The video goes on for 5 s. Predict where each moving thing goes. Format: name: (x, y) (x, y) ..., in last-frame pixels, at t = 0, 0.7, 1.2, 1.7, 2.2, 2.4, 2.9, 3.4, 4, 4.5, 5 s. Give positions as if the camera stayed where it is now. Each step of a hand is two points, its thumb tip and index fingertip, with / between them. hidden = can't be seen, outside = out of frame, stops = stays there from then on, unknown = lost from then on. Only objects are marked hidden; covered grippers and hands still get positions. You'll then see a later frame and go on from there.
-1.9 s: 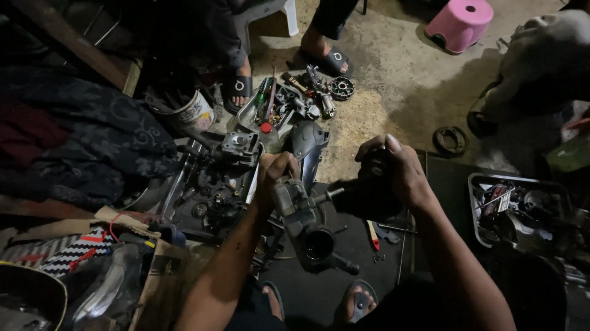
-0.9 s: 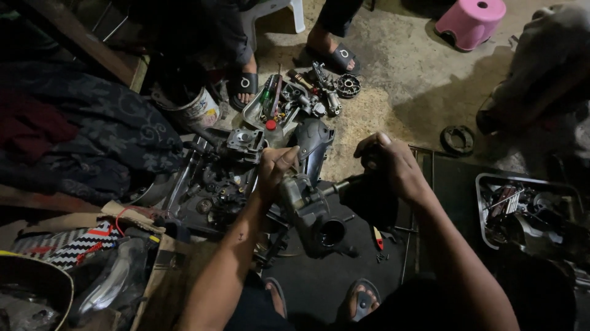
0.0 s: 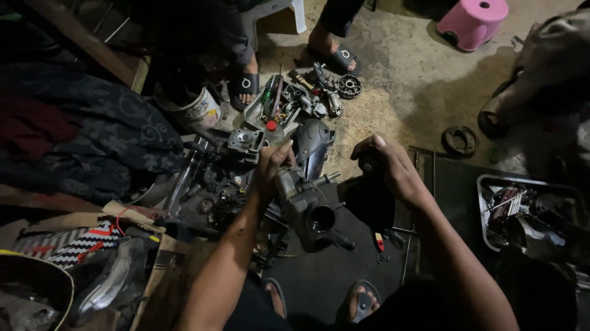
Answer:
small metal radiator: (303, 208) (302, 204) (309, 186) (312, 189) (305, 204) (303, 207) (312, 194) (308, 194) (308, 198) (318, 200) (321, 207)
black rag: (369, 195) (366, 194) (365, 193) (374, 194) (371, 195) (373, 199) (379, 208) (379, 191) (382, 200) (392, 191) (394, 190)
left hand: (298, 164)/(297, 142) (299, 156)/(296, 144) (288, 139)/(290, 157) (294, 139)/(296, 147) (327, 149)/(311, 180) (328, 148)/(313, 172) (305, 143)/(296, 174) (295, 136)/(291, 169) (300, 139)/(293, 172) (314, 149)/(314, 166) (318, 166)/(323, 142)
right hand: (374, 136)/(354, 159) (372, 138)/(352, 159) (371, 138)/(349, 139) (362, 156)/(355, 135) (362, 172)/(346, 153) (362, 171)/(346, 156) (363, 152)/(364, 146) (376, 150)/(360, 139) (377, 165)/(361, 141) (382, 162)/(370, 136) (390, 150)/(370, 133)

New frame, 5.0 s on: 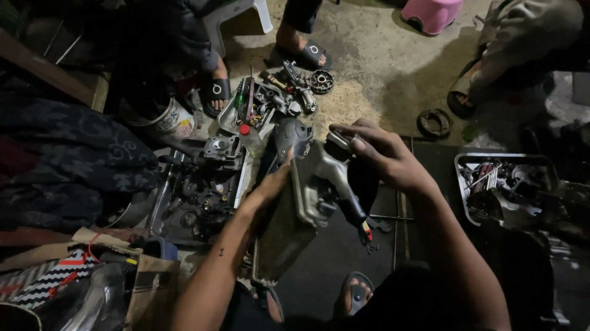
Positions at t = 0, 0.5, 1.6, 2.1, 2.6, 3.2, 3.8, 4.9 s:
small metal radiator: (297, 207) (298, 216) (302, 196) (299, 190) (296, 184) (295, 169) (284, 145) (300, 163)
black rag: (363, 182) (375, 193) (355, 198) (355, 201) (349, 199) (364, 166) (311, 152) (351, 170)
left hand: (290, 166)/(293, 141) (309, 165)/(308, 155) (270, 147)/(272, 182) (281, 151)/(261, 172) (297, 164)/(267, 170) (290, 156)/(276, 168) (270, 141)/(268, 153) (290, 160)/(280, 149)
right hand: (354, 143)/(334, 127) (358, 155)/(336, 133) (339, 152)/(341, 146) (339, 146)/(345, 159) (341, 133)/(348, 158) (390, 106)/(382, 122) (302, 171)/(283, 151) (347, 138)/(345, 136)

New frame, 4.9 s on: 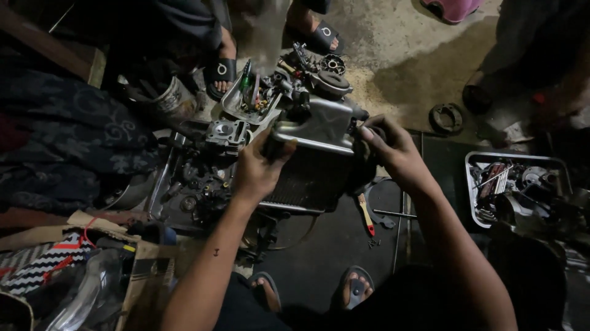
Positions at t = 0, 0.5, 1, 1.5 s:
black rag: (363, 167) (359, 178) (359, 181) (351, 175)
left hand: (299, 154)/(288, 141) (298, 153)/(286, 150) (310, 152)/(291, 154) (297, 145)/(280, 153)
right hand: (361, 132)/(359, 129) (365, 144)/(356, 153) (363, 144)/(358, 157) (355, 128)/(359, 154)

